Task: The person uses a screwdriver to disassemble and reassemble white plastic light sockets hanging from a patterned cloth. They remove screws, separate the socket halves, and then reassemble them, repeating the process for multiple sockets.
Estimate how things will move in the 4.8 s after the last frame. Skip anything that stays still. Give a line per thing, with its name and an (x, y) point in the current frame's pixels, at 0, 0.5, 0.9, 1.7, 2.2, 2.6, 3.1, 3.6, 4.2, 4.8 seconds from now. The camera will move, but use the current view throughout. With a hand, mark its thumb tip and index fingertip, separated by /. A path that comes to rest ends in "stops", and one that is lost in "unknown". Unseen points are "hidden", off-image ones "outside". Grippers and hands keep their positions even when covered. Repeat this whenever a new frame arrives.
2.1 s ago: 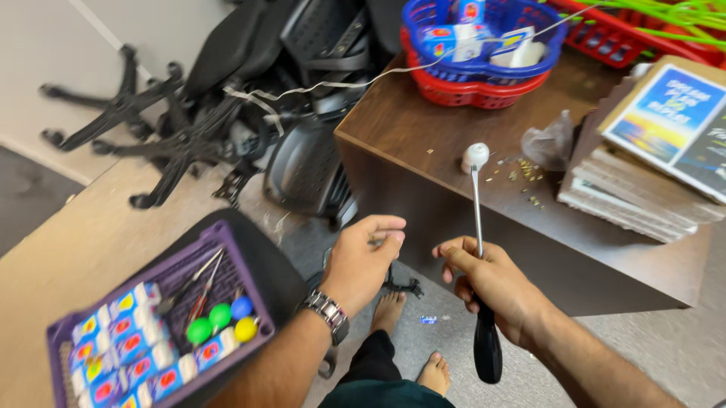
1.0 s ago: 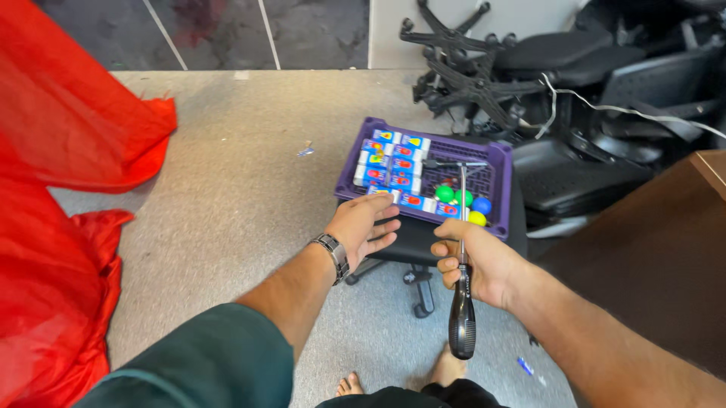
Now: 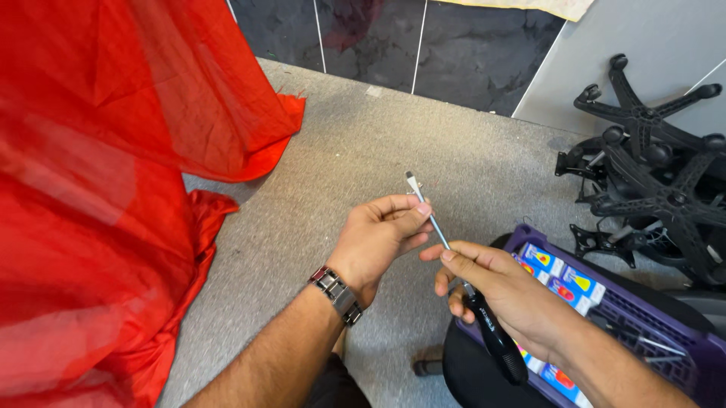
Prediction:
black-handled screwdriver: (465, 286) (424, 175) (457, 127) outside outside outside outside outside outside outside
left hand: (424, 207)/(429, 207) (389, 97)/(400, 101) (426, 51)/(430, 61) outside outside outside outside outside outside outside
right hand: (446, 255)/(423, 264) (412, 152)/(400, 164) (447, 106)/(433, 123) outside outside outside outside outside outside outside

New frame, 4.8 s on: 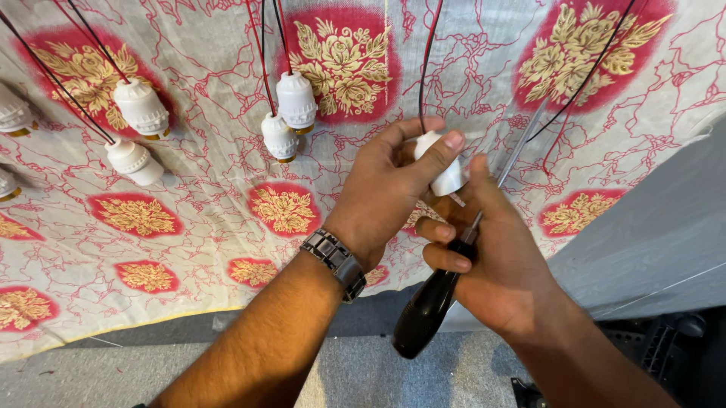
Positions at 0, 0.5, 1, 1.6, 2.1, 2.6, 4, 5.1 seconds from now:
black-handled screwdriver: (470, 236) (473, 233) (481, 234) (480, 240) (492, 213) (482, 233) (491, 242) (475, 265)
white light socket body: (446, 176) (434, 176) (440, 181) (437, 188) (419, 191) (427, 187) (418, 111) (388, 87)
white light socket cap: (431, 146) (427, 140) (432, 122) (449, 128) (440, 148) (438, 111) (403, 90) hidden
left hand: (450, 142)/(445, 135) (438, 143)/(447, 141) (439, 116)/(446, 114) (436, 125)/(421, 120) (418, 138)/(431, 120) (416, 108)/(433, 81) (383, 93)/(404, 103) (380, 43)/(387, 80)
right hand: (482, 160)/(443, 175) (462, 169)/(445, 174) (465, 181)/(448, 163) (450, 199)/(454, 164) (426, 205)/(434, 176) (458, 195)/(445, 162) (506, 162)/(458, 207) (451, 183)/(403, 198)

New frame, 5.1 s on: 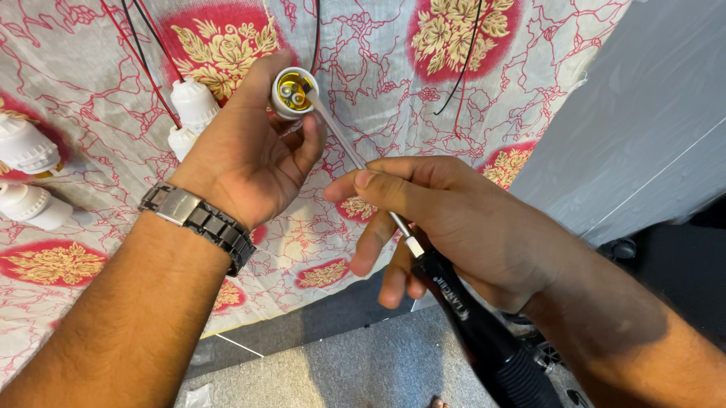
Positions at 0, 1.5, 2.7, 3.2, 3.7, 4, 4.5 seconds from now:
black-handled screwdriver: (417, 249) (452, 251) (466, 231) (468, 234) (469, 236) (470, 238) (463, 229)
white light socket body: (295, 92) (308, 92) (307, 94) (308, 100) (310, 101) stops
left hand: (281, 49)/(299, 85) (312, 50)/(308, 87) (320, 54)/(304, 84) (324, 57)/(306, 84) (325, 60)/(309, 91) (325, 62)/(314, 92) (313, 75)/(308, 97)
right hand: (375, 175)/(337, 200) (369, 166)/(328, 187) (377, 151)/(339, 174) (387, 150)/(355, 172) (389, 155)/(353, 175) (390, 155)/(355, 176) (378, 152)/(341, 177)

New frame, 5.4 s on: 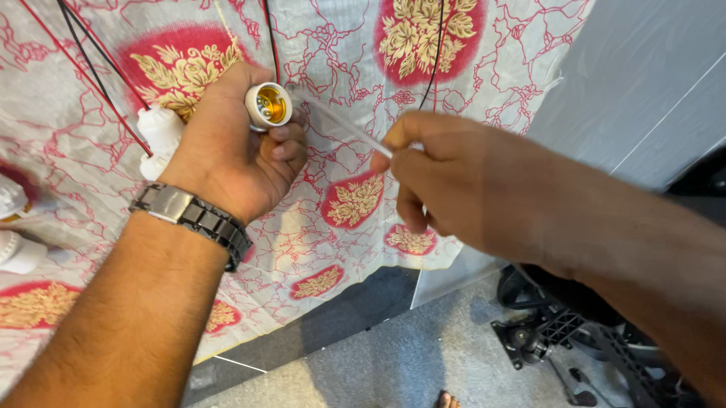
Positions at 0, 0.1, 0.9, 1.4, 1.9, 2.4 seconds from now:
black-handled screwdriver: (374, 144) (369, 141) (357, 140) (366, 131) (358, 124) (340, 140)
white light socket body: (269, 104) (267, 103) (272, 107) (271, 112) (257, 115) (255, 118)
white light socket cap: hidden hidden (258, 98) (255, 99) (241, 101) (240, 103)
left hand: (270, 71)/(275, 96) (269, 69)/(275, 94) (268, 67)/(270, 93) (213, 38)/(275, 92) (187, 45)/(267, 97) (190, 47)/(261, 97)
right hand: (380, 164)/(382, 181) (381, 160)/(387, 168) (381, 150)/(385, 154) (371, 152)/(376, 134) (378, 164)/(377, 128) (373, 160)/(391, 175)

